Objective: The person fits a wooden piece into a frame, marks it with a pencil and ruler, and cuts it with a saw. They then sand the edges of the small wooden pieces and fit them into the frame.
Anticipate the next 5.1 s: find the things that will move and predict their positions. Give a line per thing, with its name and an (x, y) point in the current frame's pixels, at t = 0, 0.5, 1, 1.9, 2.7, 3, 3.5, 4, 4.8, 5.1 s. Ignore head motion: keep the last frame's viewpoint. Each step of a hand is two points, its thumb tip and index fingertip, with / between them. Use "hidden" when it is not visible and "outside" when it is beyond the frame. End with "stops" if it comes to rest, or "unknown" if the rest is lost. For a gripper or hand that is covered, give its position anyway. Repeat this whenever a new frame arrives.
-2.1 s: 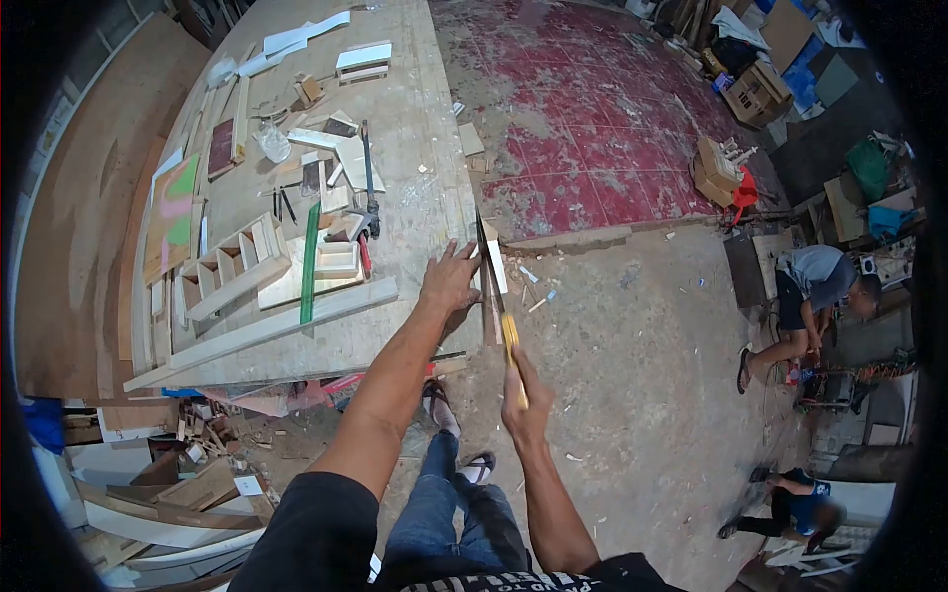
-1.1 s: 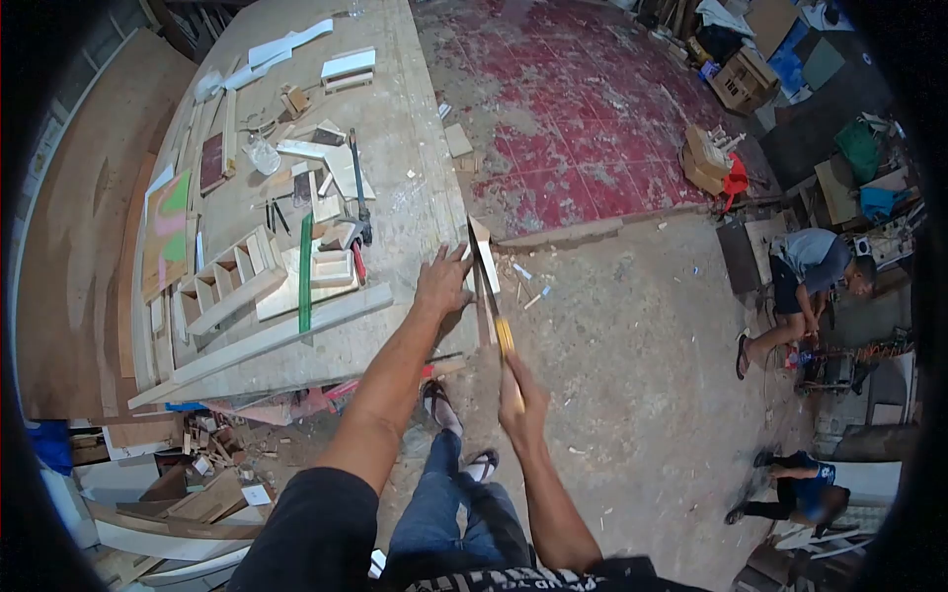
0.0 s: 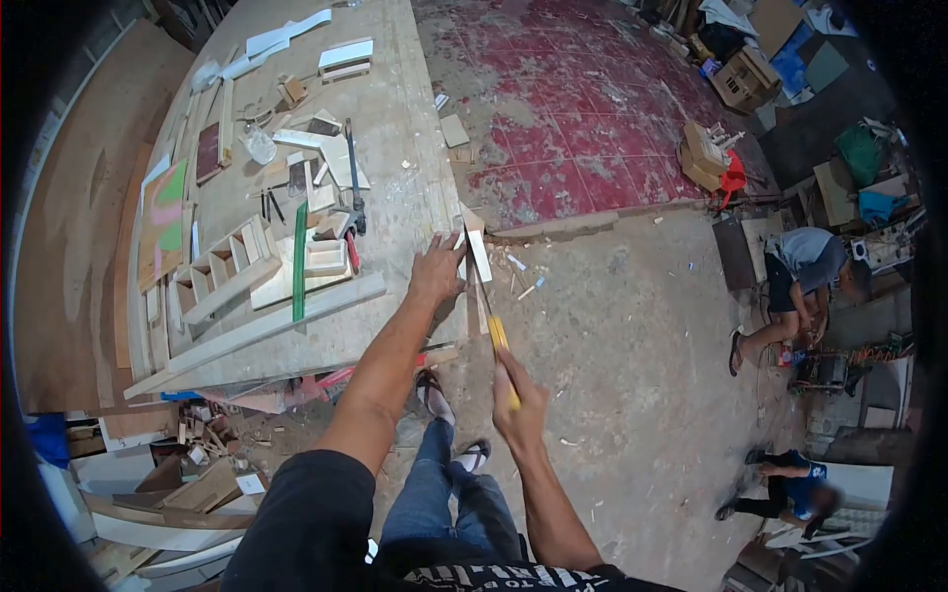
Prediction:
hand saw with yellow handle: (487, 306) (489, 307) (498, 336) (495, 322) (499, 332) (486, 300) (494, 301) (403, 227) (397, 212) (397, 212)
small pale wooden strip: hidden (462, 252) (462, 253) (461, 253) (463, 254) (463, 255) (451, 281) (386, 345) (516, 247) (520, 256)
right hand: (506, 376)/(506, 357) (508, 376)/(508, 357) (514, 401)/(518, 378) (507, 376)/(509, 354) (515, 395)/(518, 372) (500, 345)/(501, 326) (500, 399)/(502, 365) (411, 303)/(398, 281) (569, 269)/(562, 254) (555, 257)/(547, 250)

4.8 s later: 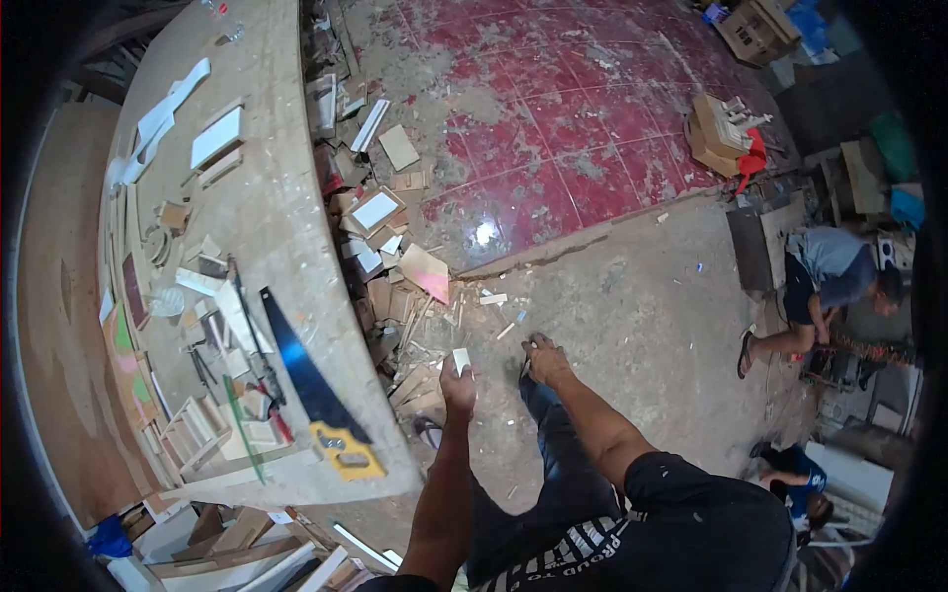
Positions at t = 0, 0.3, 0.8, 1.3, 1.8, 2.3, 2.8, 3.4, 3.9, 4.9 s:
small pale wooden strip: (461, 361) (477, 341) (451, 315) (447, 292) (376, 488) (327, 568) (306, 569) (239, 512) (200, 529) (212, 527)
small pale wooden strip: (493, 299) (493, 299) (490, 302) (491, 293) (427, 433) (313, 410) hidden hidden hidden hidden
wooden sanding block with dark red sandpaper: (255, 403) (255, 403) (255, 403) (255, 403) (255, 403) (255, 403) (248, 404) (224, 446) (192, 531) (202, 523)
left hand: (468, 365)/(462, 355) (472, 326)/(468, 323) (448, 313)/(445, 307) (444, 292)/(436, 277) (374, 485)/(364, 470) (320, 565)/(318, 559) (299, 567)/(296, 562) (222, 497)/(232, 492) (195, 528)/(203, 514) (191, 521)/(206, 503)
right hand: (531, 366)/(525, 343) (524, 323)/(517, 311) (495, 307)/(495, 306) (495, 296)/(492, 288) (429, 449)/(402, 407) (314, 428)/(306, 412) (254, 424)/(245, 399) (226, 451)/(219, 434) (207, 551)/(193, 543) (215, 546)/(201, 534)

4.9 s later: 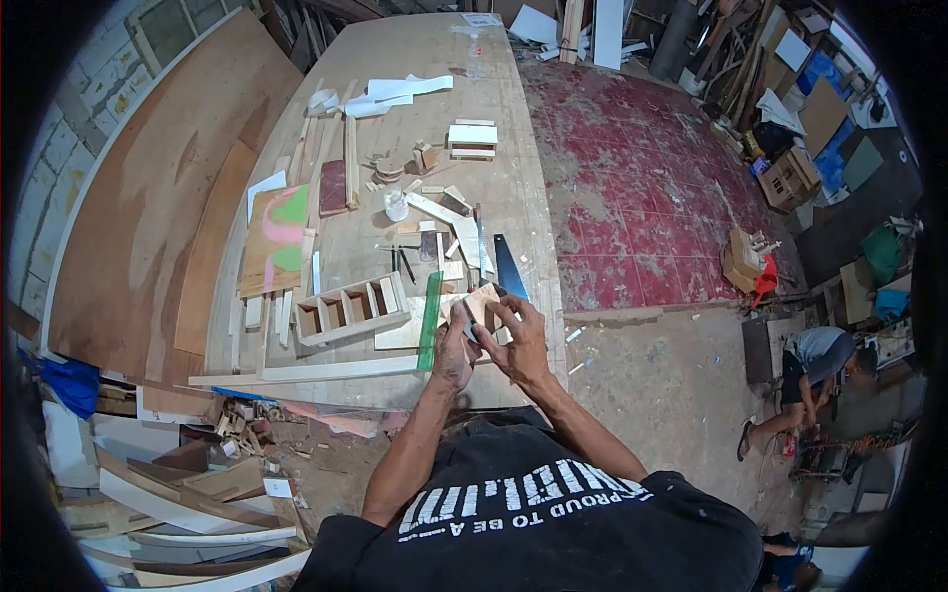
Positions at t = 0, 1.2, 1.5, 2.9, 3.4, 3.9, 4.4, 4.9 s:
small pale wooden strip: (465, 326) (449, 349) (466, 346) (455, 336) (455, 351) (457, 359) stops
wooden sanding block with dark red sandpaper: (483, 305) (482, 319) (488, 311) (474, 340) (468, 314) (477, 314) (470, 320) (479, 303)
left hand: (457, 307)/(477, 302) (450, 335)/(471, 320) (463, 325)/(476, 321) (458, 315)/(473, 306) (448, 314)/(468, 304) (453, 337)/(474, 329) (453, 328)/(470, 318) (457, 332)/(472, 329)
right hand: (480, 331)/(492, 305) (484, 342)/(481, 322) (490, 331)/(485, 313) (488, 367)/(471, 351) (486, 350)/(469, 328) (494, 345)/(475, 326) (491, 352)/(469, 333) (496, 335)/(479, 309)

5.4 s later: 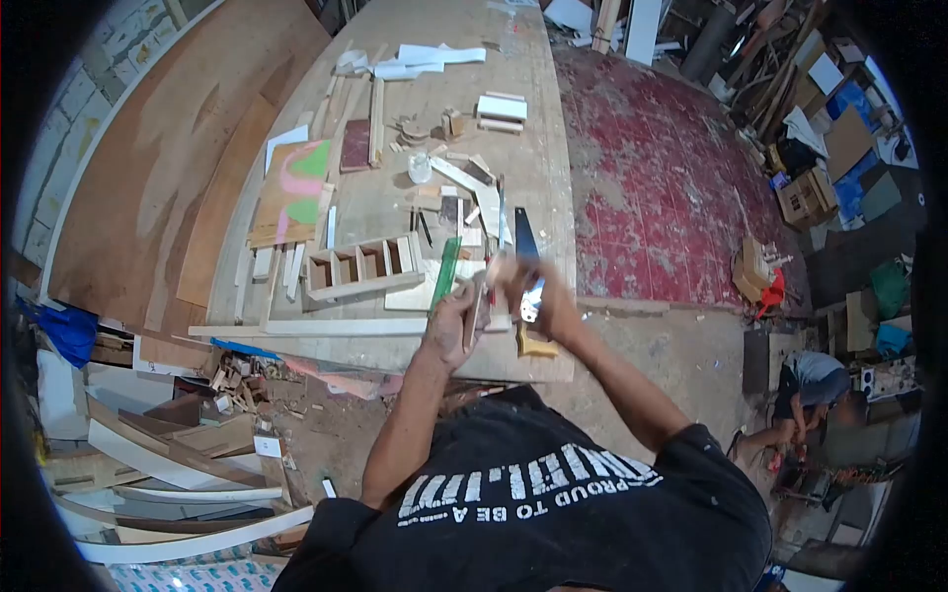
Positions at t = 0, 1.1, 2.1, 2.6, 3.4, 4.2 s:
small pale wooden strip: (474, 312) (455, 278) (473, 284) (471, 283) (471, 311) (461, 290)
wooden sanding block with dark red sandpaper: (502, 274) (528, 307) (492, 311) (524, 303) (524, 263) (480, 304)
left hand: (470, 282)/(493, 277) (477, 273)/(485, 270) (479, 273)/(490, 269) (472, 281)/(476, 257) (472, 320)/(474, 298) (466, 296)/(468, 284)
right hand: (512, 301)/(507, 271) (546, 314)/(526, 298) (499, 320)/(499, 298) (523, 324)/(530, 288) (526, 284)/(527, 253) (487, 308)/(485, 283)

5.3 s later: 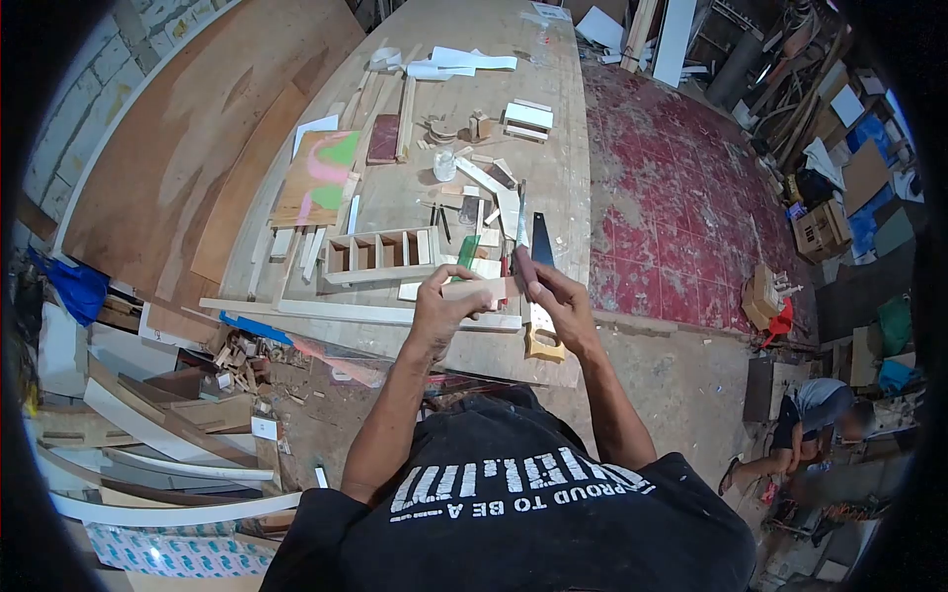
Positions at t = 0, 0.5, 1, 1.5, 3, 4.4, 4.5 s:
small pale wooden strip: (478, 290) (552, 310) (586, 292) stops
wooden sanding block with dark red sandpaper: (526, 274) (595, 344) (628, 338) (601, 284) (596, 275) (594, 290) (594, 292)
left hand: (491, 298)/(482, 275) (550, 309)/(548, 297) (583, 288)/(581, 279) (581, 307)/(589, 280) stops
right hand: (532, 285)/(527, 264) (600, 351)/(596, 340) (630, 341)/(626, 336) (602, 286)/(599, 281) (596, 279)/(595, 274) (598, 289)/(598, 281) (599, 290)/(600, 280)

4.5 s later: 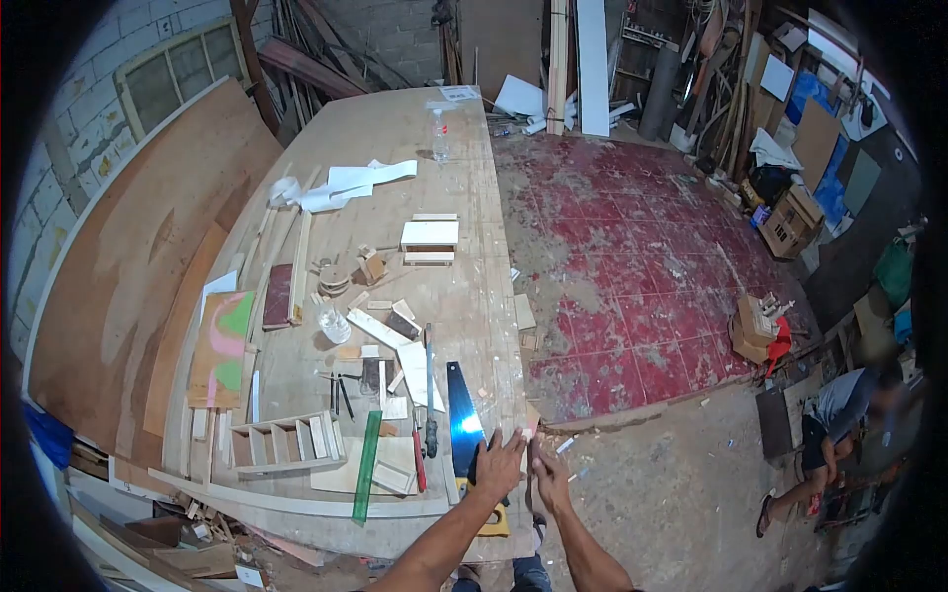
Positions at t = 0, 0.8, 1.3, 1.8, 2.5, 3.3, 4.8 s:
wooden sanding block with dark red sandpaper: (533, 451) (534, 454) (553, 445) (533, 435) (533, 465) (539, 449) (534, 436)
right hand: (537, 450)/(540, 433) (536, 455)/(537, 443) (563, 435)/(556, 442) (535, 430)/(534, 445) (535, 445)/(531, 459) (536, 438)/(533, 445) (535, 424)/(532, 435)

